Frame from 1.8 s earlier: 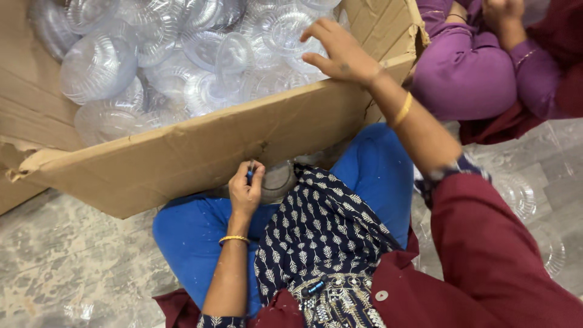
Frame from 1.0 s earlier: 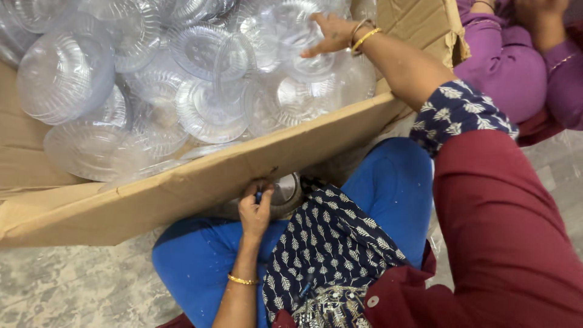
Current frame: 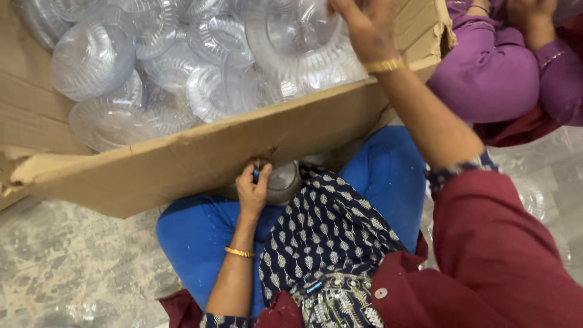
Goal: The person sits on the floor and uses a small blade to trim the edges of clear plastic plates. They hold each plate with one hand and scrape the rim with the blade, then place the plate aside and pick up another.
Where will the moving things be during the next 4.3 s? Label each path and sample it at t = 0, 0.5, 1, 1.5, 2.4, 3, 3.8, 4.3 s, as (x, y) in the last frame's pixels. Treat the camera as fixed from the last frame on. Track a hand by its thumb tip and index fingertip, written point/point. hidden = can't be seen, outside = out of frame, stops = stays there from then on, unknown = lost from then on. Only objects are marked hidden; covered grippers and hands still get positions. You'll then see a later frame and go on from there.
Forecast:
small blade with blue handle: (256, 173) (291, 261) (289, 288) (293, 277) (292, 276) (298, 272) (292, 281) (288, 280)
clear plastic plate: (321, 142) (342, 238) (342, 255) (351, 245) (349, 243) (358, 225) (372, 206) (349, 232)
clear plastic plate: (321, 142) (342, 239) (342, 256) (352, 246) (348, 250) (350, 243) (330, 226) (343, 231)
clear plastic plate: (321, 142) (342, 239) (342, 256) (352, 246) (348, 255) (350, 251) (342, 244) (346, 243)
left hand: (268, 167)/(266, 166) (310, 252)/(297, 228) (303, 270)/(285, 248) (307, 260)/(293, 246) (303, 259)/(296, 249) (308, 256)/(305, 244) (303, 263)/(292, 246) (300, 262)/(306, 251)

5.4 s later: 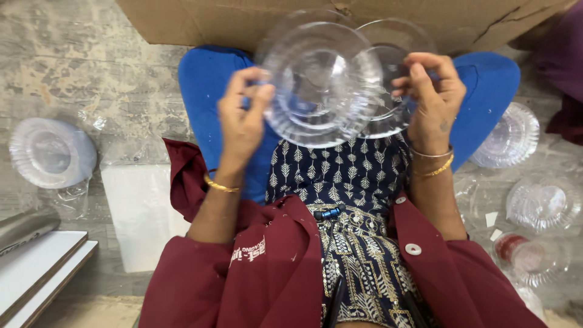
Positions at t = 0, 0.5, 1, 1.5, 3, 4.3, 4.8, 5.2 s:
small blade with blue handle: (246, 102) (173, 112) (175, 110) hidden (314, 128) (335, 126) (331, 128) (315, 119)
clear plastic plate: (383, 78) (391, 80) (395, 86) (362, 124) (376, 143) (377, 149) (374, 150) (378, 139)
clear plastic plate: (314, 75) (227, 97) (228, 93) (224, 91) stops
clear plastic plate: (322, 86) (227, 97) (228, 93) (224, 91) stops
left hand: (265, 87)/(263, 78) (186, 101)/(189, 100) (187, 96)/(178, 93) (249, 89)/(262, 87) (336, 154)/(318, 131) (342, 170)/(327, 131) (341, 161)/(321, 135) (341, 138)/(321, 126)
right hand: (421, 62)/(417, 55) (426, 60)/(434, 51) (431, 59)/(430, 60) (391, 81)/(386, 85) (393, 99)/(389, 106) (386, 108)/(385, 115) (384, 109)/(384, 117) (403, 98)/(400, 106)

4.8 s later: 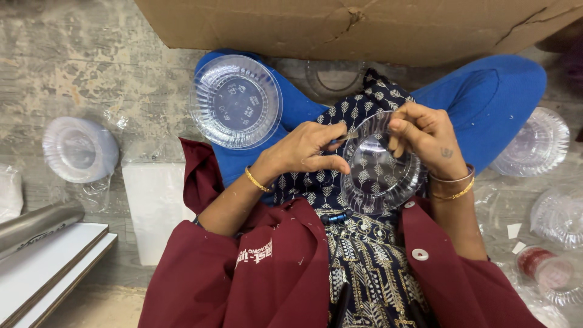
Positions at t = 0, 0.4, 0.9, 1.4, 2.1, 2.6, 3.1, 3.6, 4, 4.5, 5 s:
small blade with blue handle: (338, 139) (322, 131) (338, 118) (328, 101) (331, 109) (339, 106) (330, 104) (342, 112) (338, 104) stops
clear plastic plate: (383, 162) (387, 151) (378, 146) (371, 133) (383, 121) (386, 117) (388, 113) (390, 113) (383, 109) (380, 111) (382, 105)
left hand: (346, 173)/(328, 146) (347, 151)/(328, 137) (355, 128)/(333, 124) (353, 112)/(325, 106) (373, 151)/(336, 110) (371, 145)/(337, 119) (368, 140)/(333, 116) (369, 135)/(340, 123) (375, 146)/(335, 116) (377, 136)/(341, 124) (376, 130)/(338, 116)
right hand: (394, 121)/(393, 128) (413, 111)/(410, 119) (416, 111)/(415, 119) (419, 114)/(418, 120) (399, 148)/(399, 149) (399, 148)/(397, 149) (401, 145)/(393, 146) (402, 142)/(397, 144) (394, 142)/(388, 139) (396, 135)/(388, 134) (391, 136)/(383, 129)

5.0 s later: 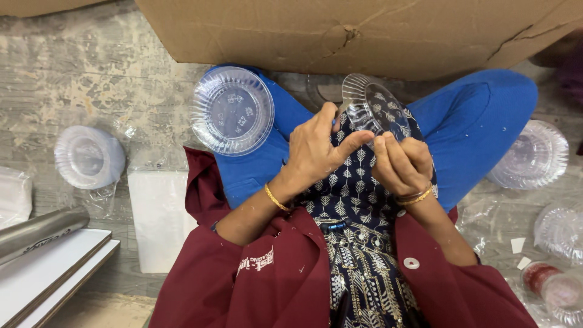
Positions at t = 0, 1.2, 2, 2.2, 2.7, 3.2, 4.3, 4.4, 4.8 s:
small blade with blue handle: (338, 114) (334, 107) (339, 108) (354, 124) (339, 110) (313, 116) (280, 109) (276, 110) (247, 113)
clear plastic plate: (377, 114) (370, 109) (369, 105) (367, 104) (368, 102) (359, 127) (538, 155) (527, 149) (527, 149)
left hand: (371, 138)/(335, 125) (368, 133)/(334, 121) (372, 132)/(336, 122) (375, 129)/(344, 126) (369, 127)/(338, 122) (341, 110)/(322, 112) (304, 99)/(295, 104) (300, 99)/(292, 104) (267, 99)/(261, 104)
right hand: (387, 144)/(378, 138) (384, 134)/(376, 128) (381, 128)/(377, 127) (381, 127)/(376, 125) (380, 128)/(374, 123) (392, 112)/(400, 107) outside (564, 166)/outside (487, 96)/(503, 87)

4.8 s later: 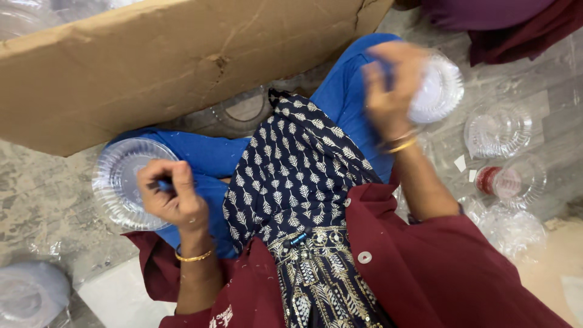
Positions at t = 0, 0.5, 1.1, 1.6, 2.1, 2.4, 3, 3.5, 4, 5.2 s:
small blade with blue handle: (164, 185) (99, 210) (124, 215) (122, 211) (110, 223) (115, 236) (148, 215) (176, 203) (186, 194) (216, 201)
clear plastic plate: (138, 185) (109, 194) (112, 190) (169, 190) (153, 190) (153, 178) (211, 166) (240, 163) (245, 160) (252, 115)
clear plastic plate: (138, 185) (109, 194) (111, 191) (174, 202) (170, 204) (174, 197) hidden hidden hidden hidden
left hand: (177, 162)/(174, 170) (103, 190)/(74, 197) (139, 183)/(125, 170) (133, 196)/(123, 191) (120, 199)/(112, 194) (118, 208)/(79, 192) (155, 182)/(124, 158) (185, 173)/(159, 147) (195, 167)/(173, 140) (225, 168)/(178, 150)
right hand: (368, 69)/(374, 58) (174, 178)/(168, 142) (146, 182)/(142, 159) (185, 157)/(173, 147) (171, 150)/(162, 147) (179, 142)/(163, 124) (227, 131)/(207, 98) (247, 116)/(233, 97) (258, 110)/(249, 102) (285, 82)/(282, 81)

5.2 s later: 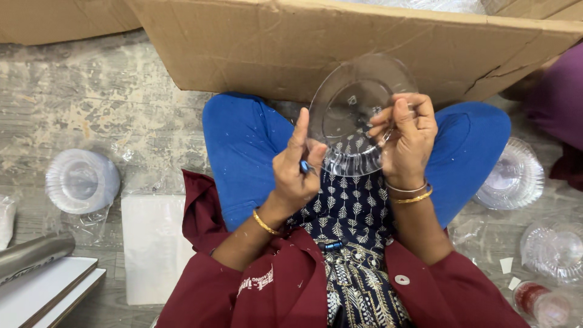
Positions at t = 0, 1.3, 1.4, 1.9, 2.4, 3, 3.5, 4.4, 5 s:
small blade with blue handle: (304, 167) (275, 145) (279, 151) (282, 149) (326, 173) (283, 146) (316, 169) (341, 185) (334, 187)
clear plastic plate: (363, 115) (356, 115) (360, 109) (354, 121) (389, 83) (356, 111) (385, 87) (403, 75) (404, 85)
left hand: (323, 144)/(302, 111) (299, 128)/(293, 103) (304, 128)/(296, 104) (306, 129)/(296, 100) (349, 157)/(323, 119) (301, 125)/(291, 94) (338, 149)/(319, 116) (364, 174)/(360, 138) (358, 177)/(358, 146)
right hand: (403, 101)/(399, 100) (395, 103)/(396, 90) (398, 103)/(397, 92) (393, 104)/(390, 92) (422, 102)/(425, 92) (399, 104)/(395, 92) (424, 100)/(428, 89) (442, 103)/(443, 88) (454, 116)/(441, 95)

